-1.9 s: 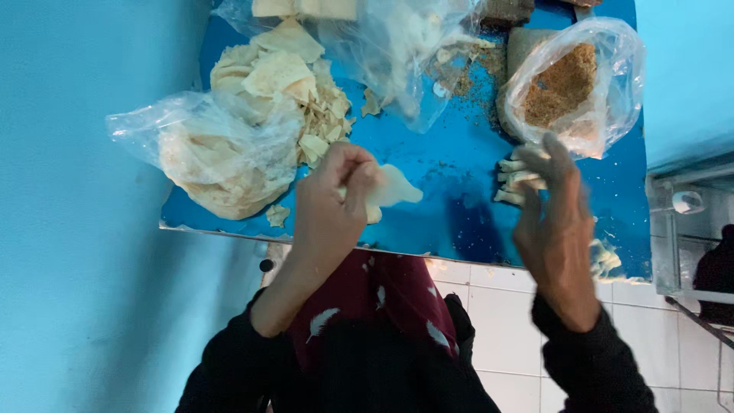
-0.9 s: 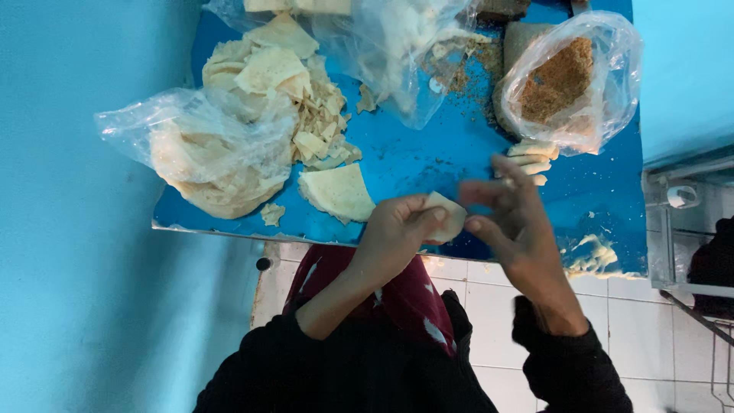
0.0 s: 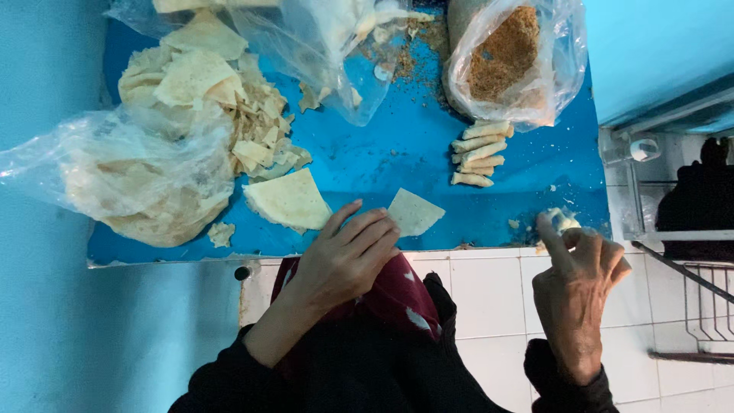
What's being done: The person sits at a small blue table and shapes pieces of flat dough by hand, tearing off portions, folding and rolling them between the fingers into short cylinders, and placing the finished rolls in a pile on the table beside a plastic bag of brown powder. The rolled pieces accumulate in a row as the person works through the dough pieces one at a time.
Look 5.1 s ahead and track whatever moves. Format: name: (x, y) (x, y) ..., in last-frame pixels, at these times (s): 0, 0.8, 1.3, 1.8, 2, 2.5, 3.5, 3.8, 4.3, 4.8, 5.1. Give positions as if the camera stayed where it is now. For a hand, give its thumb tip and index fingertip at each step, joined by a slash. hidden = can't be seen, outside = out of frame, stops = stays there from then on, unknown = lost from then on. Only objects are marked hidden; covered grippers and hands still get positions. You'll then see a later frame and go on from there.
thin dough wrapper: (413, 213) (413, 213) (413, 213) (413, 213) (413, 213) (413, 213) (413, 213) (416, 212) (413, 206) (408, 197) (412, 198)
left hand: (395, 255)/(396, 232) (403, 253)/(405, 230) (400, 252)/(401, 232) (400, 252)/(401, 232) (399, 253)/(401, 232) (392, 231)/(380, 217) (391, 225)/(383, 225) (398, 230)/(399, 221) (400, 236)/(408, 224) (404, 221)/(405, 212) (399, 223)/(400, 216)
right hand: (569, 268)/(536, 226) (448, 211)/(412, 185) (510, 189)/(468, 189) (481, 72)/(491, 55) (479, 79)/(492, 58) (501, 60)/(531, 15) (452, 212)/(445, 181) (456, 213)/(450, 175) (439, 232)/(432, 187) (422, 207)/(403, 154) (429, 220)/(424, 187)

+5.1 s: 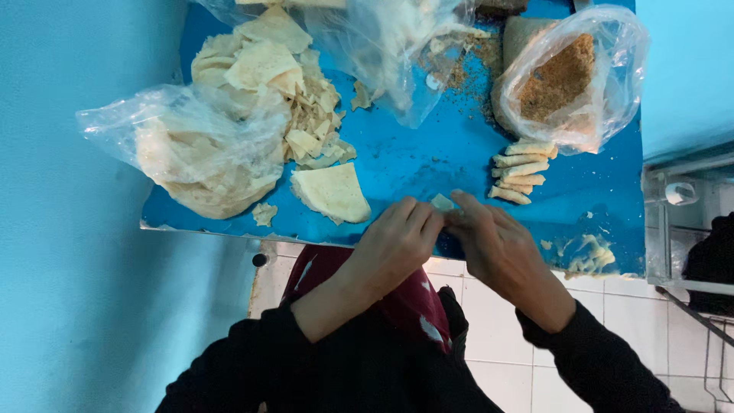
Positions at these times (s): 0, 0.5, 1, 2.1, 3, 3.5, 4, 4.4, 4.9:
thin dough wrapper: (443, 206) (446, 208) (437, 221) hidden hidden hidden hidden hidden hidden
thin dough wrapper with holes: hidden hidden hidden hidden (365, 172) (362, 170) (463, 184) (433, 212) (438, 203)
left hand: (424, 230)/(426, 223) (421, 218)/(427, 205) (416, 254)/(418, 224) (343, 173)/(337, 169) (373, 184)/(355, 153) (366, 185)/(354, 151) (340, 172)/(326, 153) (405, 231)/(410, 212) (427, 207)/(422, 204)
right hand: (455, 231)/(456, 197) (465, 220)/(450, 177) (453, 233)/(453, 215) (434, 203)/(449, 163) (384, 184)/(400, 136) (384, 182)/(403, 136) (488, 169)/(506, 131) (488, 230)/(511, 188) (586, 271)/(567, 257)

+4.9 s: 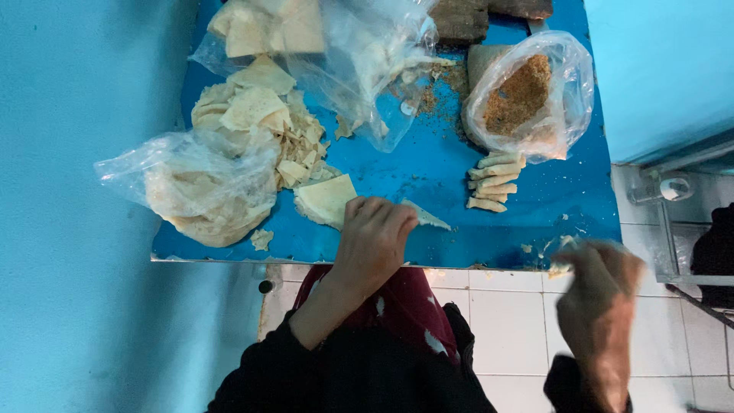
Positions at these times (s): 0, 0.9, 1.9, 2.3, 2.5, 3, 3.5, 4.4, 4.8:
thin dough wrapper with holes: (425, 217) (429, 191) (421, 235) stops
large torn dough sheet: (255, 110) (255, 110) (255, 110) (255, 110) (255, 110) (255, 110) (255, 110) (343, 129) (259, 109)
left hand: (417, 221)/(411, 219) (422, 196)/(418, 167) (385, 254)/(396, 244) (393, 266)/(405, 250) (405, 269)/(411, 251) (409, 273)/(421, 251) (411, 267)/(428, 243) (333, 128)/(305, 105) (215, 111)/(197, 83)
right hand: (576, 271)/(556, 259) (446, 201)/(470, 157) (591, 293)/(563, 249) (574, 270)/(532, 247) (485, 239)/(433, 219) (461, 233)/(431, 201) (359, 163)/(342, 140) (358, 109)/(337, 69) (343, 74)/(337, 36)

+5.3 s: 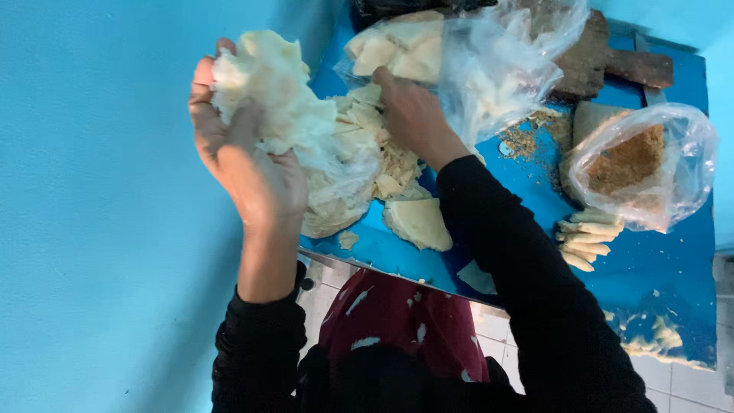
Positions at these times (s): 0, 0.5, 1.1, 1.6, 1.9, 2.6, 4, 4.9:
large torn dough sheet: (275, 94) (280, 96) (360, 109) (356, 155) stops
small dough scrap: hidden hidden (451, 117) (437, 123) (431, 130) (435, 163) (485, 271) (511, 268)
left hand: (256, 99)/(217, 56) (263, 106)/(230, 63) (343, 108)/(325, 71) (433, 152)/(423, 133) (418, 148)/(414, 136) (429, 161)/(435, 166) (481, 267)/(478, 250) (466, 275)/(472, 263)
right hand: (389, 100)/(376, 72) (368, 112)/(366, 80) (457, 108)/(455, 83) (442, 117)/(445, 75) (439, 120)/(449, 74) (441, 108)/(461, 68) (498, 271)/(502, 214) (525, 281)/(534, 245)

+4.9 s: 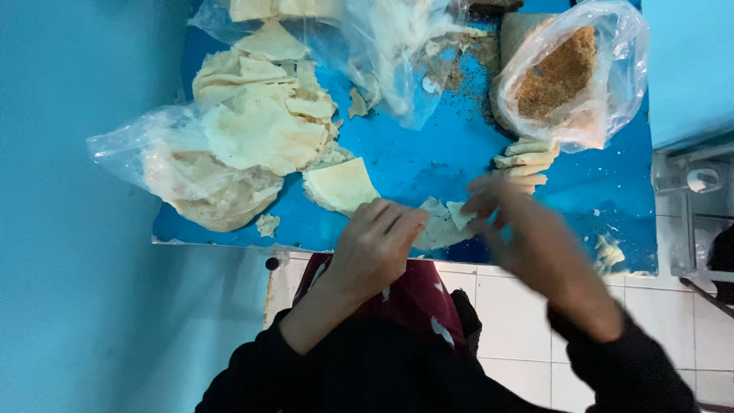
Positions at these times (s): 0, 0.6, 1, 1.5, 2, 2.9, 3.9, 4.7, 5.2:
thin dough wrapper with holes: (438, 227) (438, 227) (438, 227) (438, 227) (438, 227) (438, 227) (437, 221) (435, 209) (432, 207)
small dough scrap: (459, 215) (445, 225) (436, 233) (436, 233) (436, 233) (436, 233) hidden hidden hidden
left hand: (418, 230)/(421, 217) (422, 263)/(420, 253) (418, 257)/(427, 237) (417, 262)/(417, 242) (409, 230)/(402, 219) (412, 230)/(402, 230) (425, 247)/(434, 234) (425, 234)/(427, 225) (426, 227)/(425, 223)
right hand: (476, 224)/(479, 186) (439, 235)/(442, 205) (583, 141)/(605, 112) (547, 85)/(560, 76) (543, 83)/(562, 50) (481, 236)/(460, 213) (464, 248)/(468, 199) (452, 231)/(448, 195) (450, 226)/(446, 187)

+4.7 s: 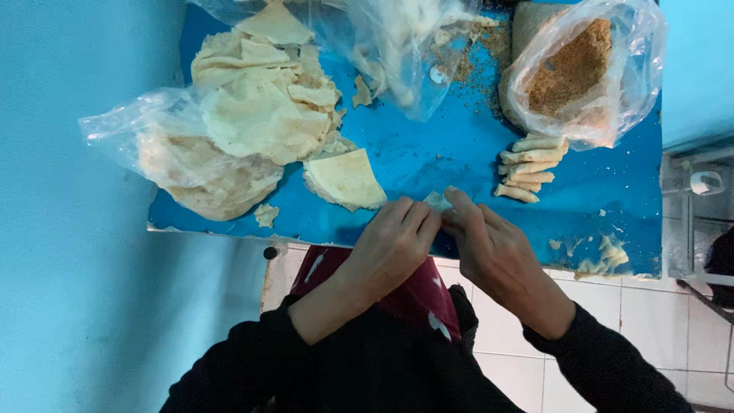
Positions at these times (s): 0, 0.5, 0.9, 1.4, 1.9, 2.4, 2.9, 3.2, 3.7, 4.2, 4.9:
stack of wedge-shaped dough wrappers: (344, 179) (344, 179) (344, 179) (344, 179) (344, 179) (369, 187) (359, 178) (366, 187) (439, 169) (506, 120) (364, 149)
left hand: (426, 229)/(427, 220) (426, 222)/(426, 218) (417, 240)/(419, 230) (434, 209)/(409, 146) (327, 186)/(319, 163) (369, 168)/(358, 161) (358, 188)/(335, 149) (359, 194)/(359, 162) (355, 198)/(357, 169) (454, 241)/(458, 206) (380, 202)/(372, 188)
right hand: (453, 227)/(451, 190) (451, 222)/(449, 182) (455, 226)/(456, 185) (480, 227)/(445, 166) (525, 191)/(555, 145) (427, 212)/(447, 155) (371, 182)/(357, 109) (372, 188)/(340, 124) (458, 172)/(441, 115) (518, 119)/(550, 40) (426, 223)/(423, 161)

